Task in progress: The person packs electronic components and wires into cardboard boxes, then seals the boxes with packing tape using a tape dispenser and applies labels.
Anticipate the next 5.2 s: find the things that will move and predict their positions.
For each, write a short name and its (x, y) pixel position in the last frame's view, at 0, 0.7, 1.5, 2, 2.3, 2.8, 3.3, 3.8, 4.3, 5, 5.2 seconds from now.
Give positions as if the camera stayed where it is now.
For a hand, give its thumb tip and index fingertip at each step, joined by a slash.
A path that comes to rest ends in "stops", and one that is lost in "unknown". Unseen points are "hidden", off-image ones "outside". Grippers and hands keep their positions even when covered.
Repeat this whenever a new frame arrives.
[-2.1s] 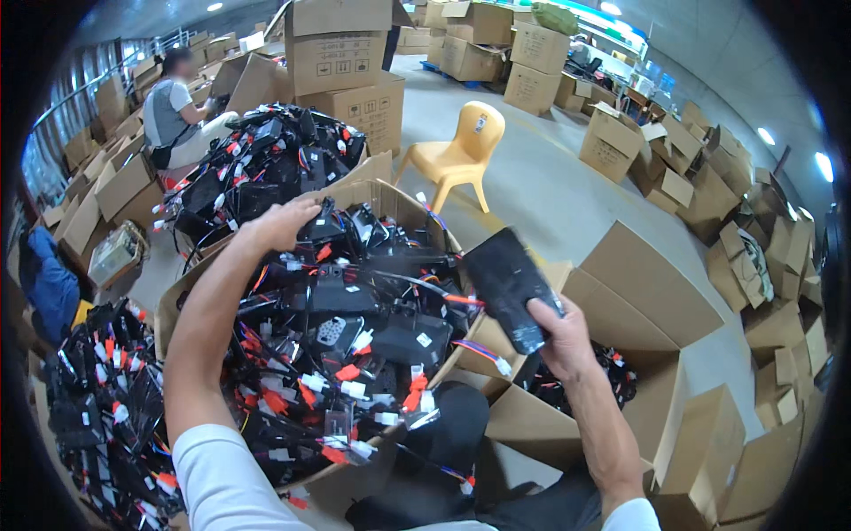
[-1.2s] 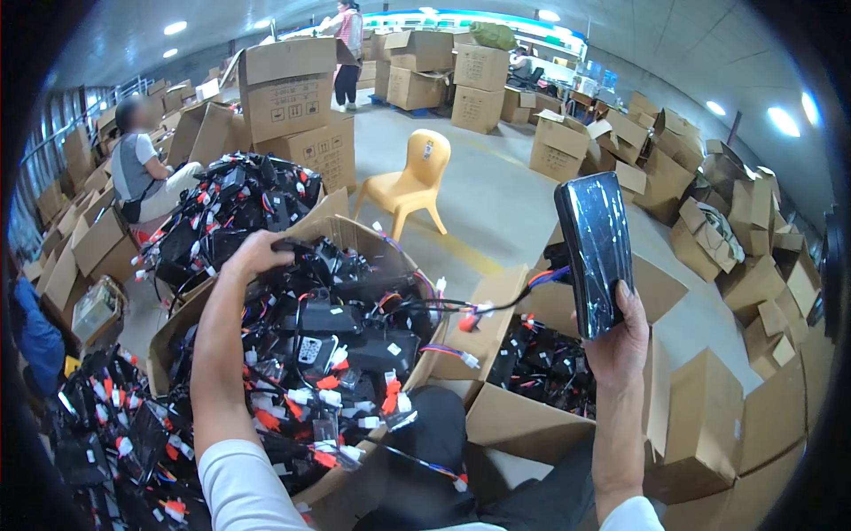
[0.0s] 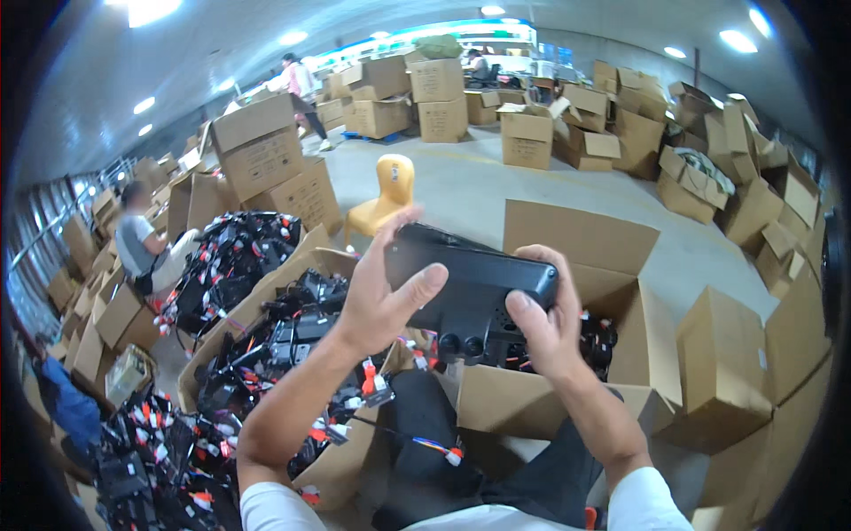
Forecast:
black display unit with wires: (468, 281) (550, 254) (531, 338) (514, 354) (548, 289) (612, 222) (639, 228) (613, 239) (518, 326) (600, 294) (576, 298)
black cable with red and white connectors: hidden hidden (456, 301) (432, 308) (452, 338) (417, 298) (427, 302) (417, 306) (325, 279) (340, 303) (360, 303)
left hand: (436, 264)/(406, 208) (551, 226)/(523, 181) (497, 305)/(502, 300) (431, 320)/(431, 306) (462, 328)/(456, 337) (455, 342)/(453, 337) (451, 324)/(444, 316) (448, 301)/(442, 300) (334, 257)/(342, 248) (363, 282)/(369, 280) (377, 303)/(383, 295)
right hand: (517, 291)/(533, 253) (578, 272)/(567, 250) (541, 344)/(538, 359) (528, 354)/(526, 367) (559, 294)/(548, 302) (634, 238)/(614, 236) (665, 254)/(644, 252) (639, 268)/(616, 264) (538, 331)/(524, 338) (624, 307)/(610, 310) (609, 310)/(594, 314)

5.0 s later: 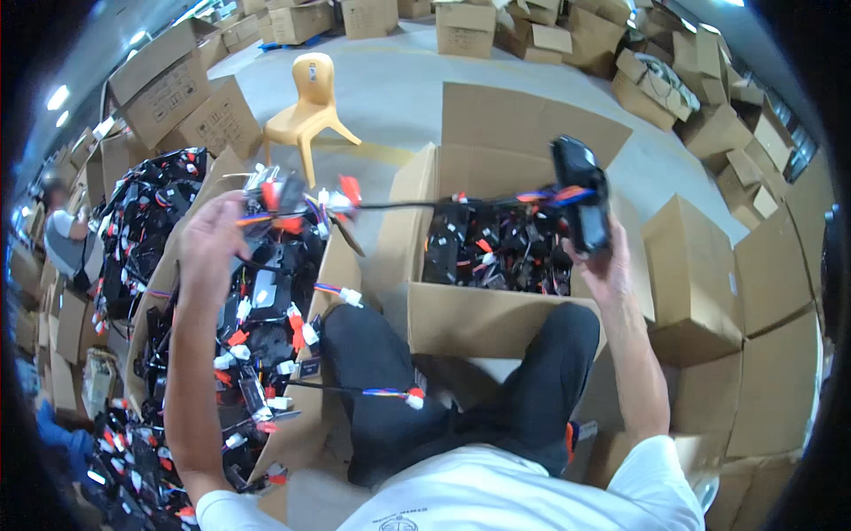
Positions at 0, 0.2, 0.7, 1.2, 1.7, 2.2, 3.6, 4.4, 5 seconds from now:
black display unit with wires: (581, 195) (549, 197) (591, 185) (586, 220) (639, 206) (561, 177) (627, 237) (550, 420) (528, 429)
black cable with red and white connectors: (237, 246) (262, 237) (246, 215) (317, 251) (341, 255) (142, 138) (206, 364) (371, 342) (354, 348)
left hand: (260, 209)/(269, 203) (283, 233)/(290, 219) (287, 225)/(298, 226) (283, 235)/(297, 236) (362, 271)/(354, 257) (155, 86)/(139, 101) (225, 384)/(216, 380) (435, 409)/(416, 399) (402, 405)/(399, 411)
right hand: (612, 214)/(593, 216) (592, 215)/(572, 218) (612, 208)/(596, 212) (613, 229)/(599, 232) (671, 235)/(653, 224) (607, 200)/(577, 189) (664, 273)/(644, 259) (570, 444)/(559, 421) (458, 442)/(459, 403)

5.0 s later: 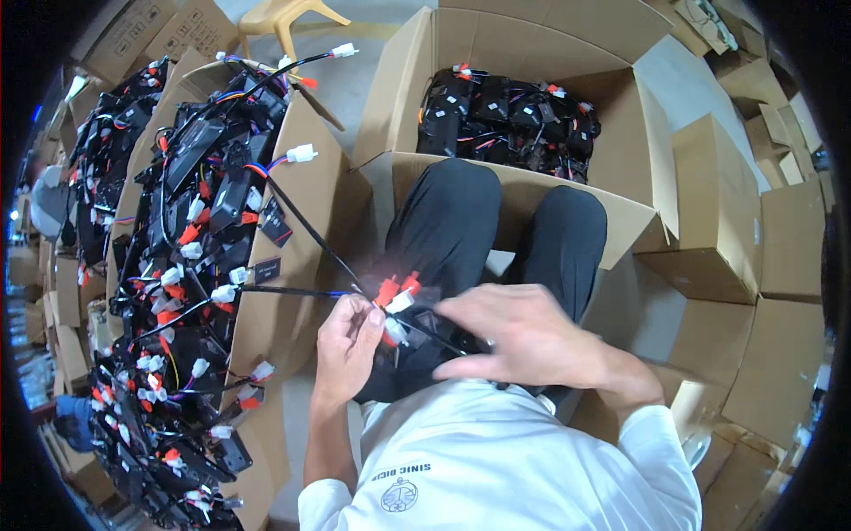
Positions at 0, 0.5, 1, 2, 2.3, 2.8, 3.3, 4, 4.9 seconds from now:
black display unit with wires: (542, 355) (515, 367) (515, 354) hidden hidden hidden hidden hidden (526, 388)
black cable with red and white connectors: (316, 236) (317, 221) (315, 217) (314, 226) (317, 226) (313, 222) (318, 221) (315, 223) (324, 225)
left hand: (379, 312)/(376, 320) (425, 324)/(403, 300) (351, 272)/(388, 274) (383, 291)/(409, 279) (360, 279)/(412, 280) (334, 271)/(408, 268) (348, 262)/(409, 265) (354, 272)/(397, 262) (369, 275)/(395, 267)
right hand: (448, 371)/(453, 315) (452, 284)/(456, 285) (464, 287)/(463, 290) (422, 348)/(414, 316) (422, 329)/(416, 297) (423, 307)/(422, 291) (422, 332)/(417, 311) (430, 325)/(433, 313) (428, 311)/(430, 292)

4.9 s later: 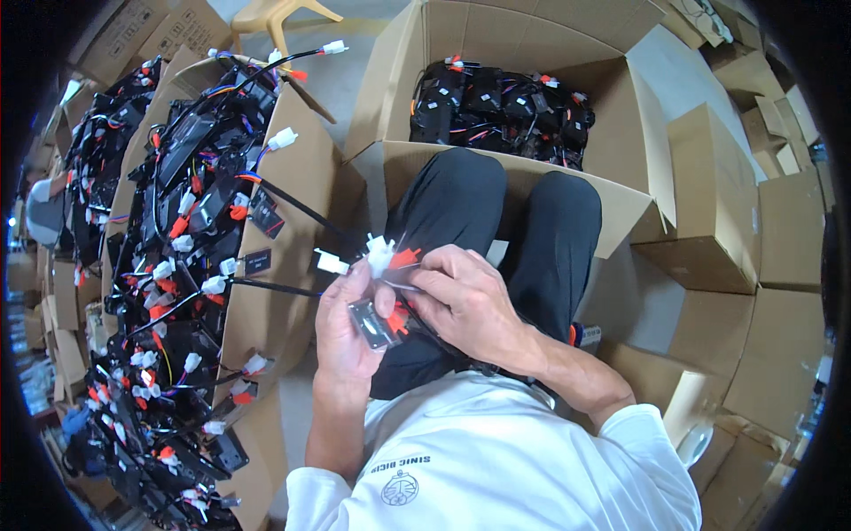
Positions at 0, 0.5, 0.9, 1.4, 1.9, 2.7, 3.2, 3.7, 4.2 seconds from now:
black display unit with wires: (521, 378) (519, 362) (517, 348) (515, 332) (508, 345) (496, 352) (496, 357) (497, 362) (502, 354)
left hand: (354, 262)/(382, 254) (344, 266)/(379, 243) (332, 277)/(360, 263) (334, 286)/(348, 289) (383, 301)/(369, 256) (387, 287)/(383, 253) (403, 329)/(388, 253) (365, 315)/(362, 259) (384, 292)/(379, 268)
right hand: (416, 299)/(417, 278) (430, 304)/(434, 292) (413, 328)/(419, 312) (403, 307)/(407, 287) (425, 257)/(433, 242) (470, 306)/(479, 298) (438, 336)/(444, 316) (401, 304)/(397, 300) (425, 287)/(427, 284)

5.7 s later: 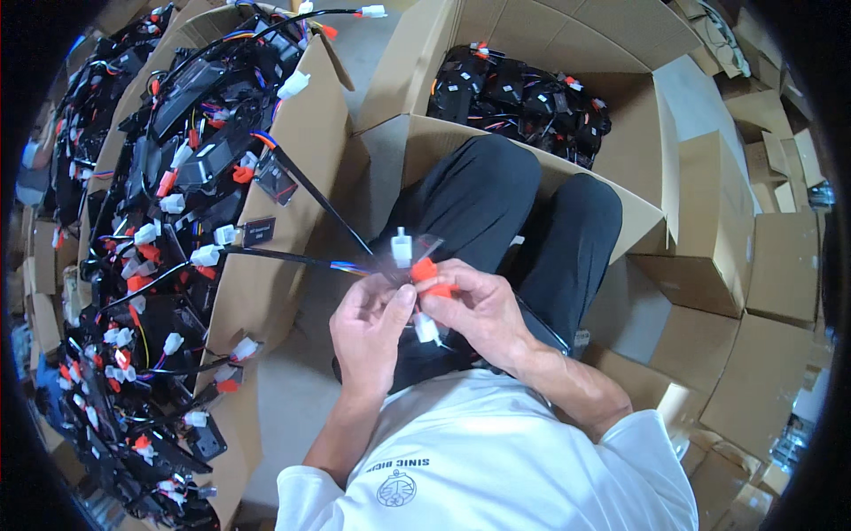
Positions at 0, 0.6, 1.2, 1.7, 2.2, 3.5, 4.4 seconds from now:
black display unit with wires: hidden hidden (490, 341) (514, 349) (530, 337) (540, 353) (531, 366)
black cable with red and white connectors: (326, 206) (322, 222) (336, 217) (338, 219) (329, 232) (319, 234) (279, 245)
left hand: (402, 292)/(400, 285) (397, 304)/(399, 294) (444, 316)/(444, 292) (431, 310)/(434, 303) (414, 325)/(414, 310) (365, 292)/(387, 299) (307, 298)/(327, 305)
right hand: (426, 304)/(417, 298) (423, 276)/(427, 268) (485, 284)/(475, 261) (502, 297)/(493, 289) (555, 280)/(547, 273) (526, 275)/(508, 264) (490, 285)/(474, 292)

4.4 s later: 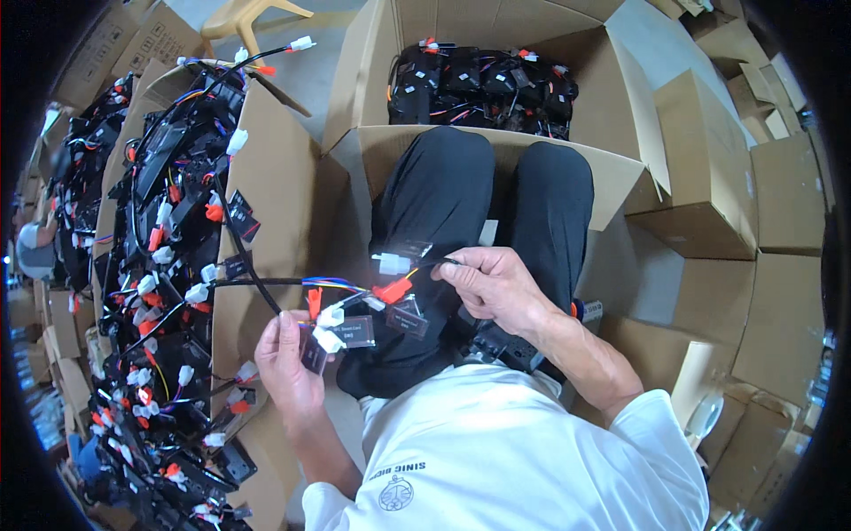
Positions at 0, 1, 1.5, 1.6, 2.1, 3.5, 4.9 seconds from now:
black display unit with wires: (503, 348) (496, 321) (488, 350) (490, 349) (489, 353) (540, 316) (528, 299)
black cable with red and white connectors: (253, 272) (267, 269) (282, 242) (278, 247) (281, 236) hidden hidden
left hand: (283, 314)/(303, 318) (286, 319)/(311, 309) (344, 329)/(337, 300) (349, 341)/(339, 321) (326, 340)/(314, 317) (335, 98)/(346, 113) (368, 133)/(361, 133)
right hand: (444, 273)/(433, 283) (363, 400)/(358, 349) (411, 286)/(408, 284) (414, 299)/(412, 288) (411, 297)/(401, 296) (413, 197)/(431, 215) (420, 127)/(422, 143)

